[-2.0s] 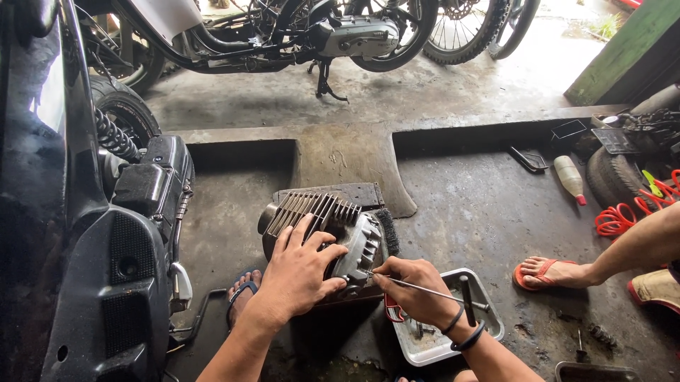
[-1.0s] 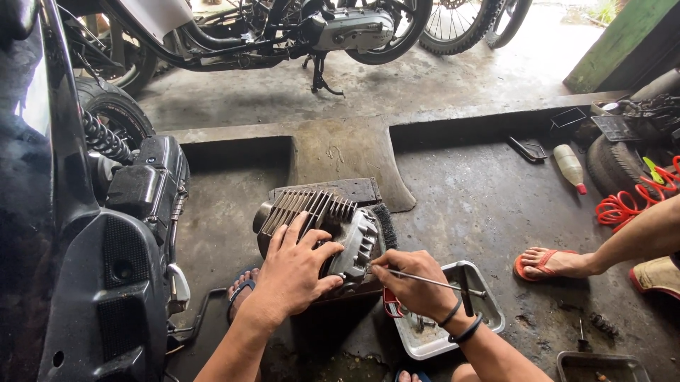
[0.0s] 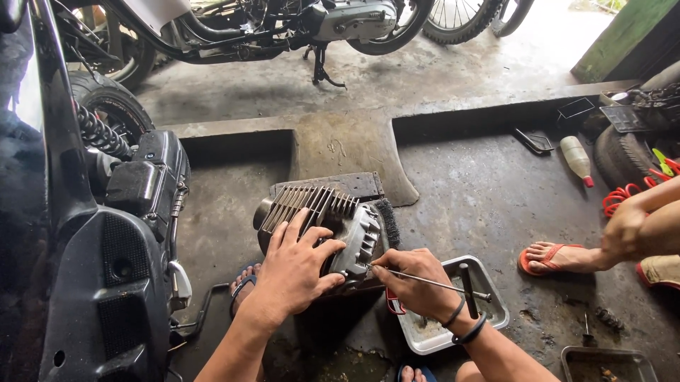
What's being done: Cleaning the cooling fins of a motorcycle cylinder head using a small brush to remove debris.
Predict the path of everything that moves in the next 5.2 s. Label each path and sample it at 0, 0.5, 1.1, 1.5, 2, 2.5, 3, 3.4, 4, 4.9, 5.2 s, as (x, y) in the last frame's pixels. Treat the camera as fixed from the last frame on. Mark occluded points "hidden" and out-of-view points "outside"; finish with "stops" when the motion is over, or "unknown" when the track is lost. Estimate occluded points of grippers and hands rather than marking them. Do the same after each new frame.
metal sliding T-handle wrench: (436, 283) (435, 285) (436, 284) (434, 290) (434, 287) (436, 287) (433, 295) (430, 297) (435, 286) (434, 289) (432, 299)

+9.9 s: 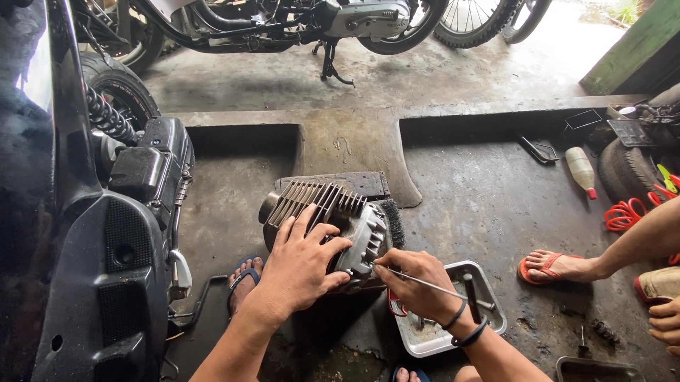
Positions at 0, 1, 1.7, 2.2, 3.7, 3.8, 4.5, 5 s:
metal sliding T-handle wrench: (439, 288) (443, 279) (447, 272) (446, 277) (442, 287) stops

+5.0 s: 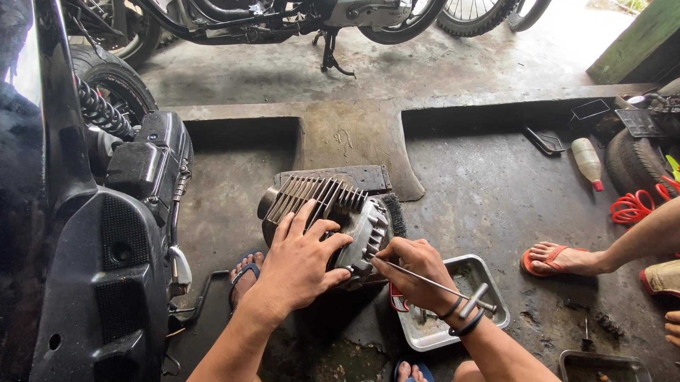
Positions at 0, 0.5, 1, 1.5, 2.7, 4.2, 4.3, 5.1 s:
metal sliding T-handle wrench: (440, 285) (440, 275) (443, 272) (440, 277) (442, 279) stops

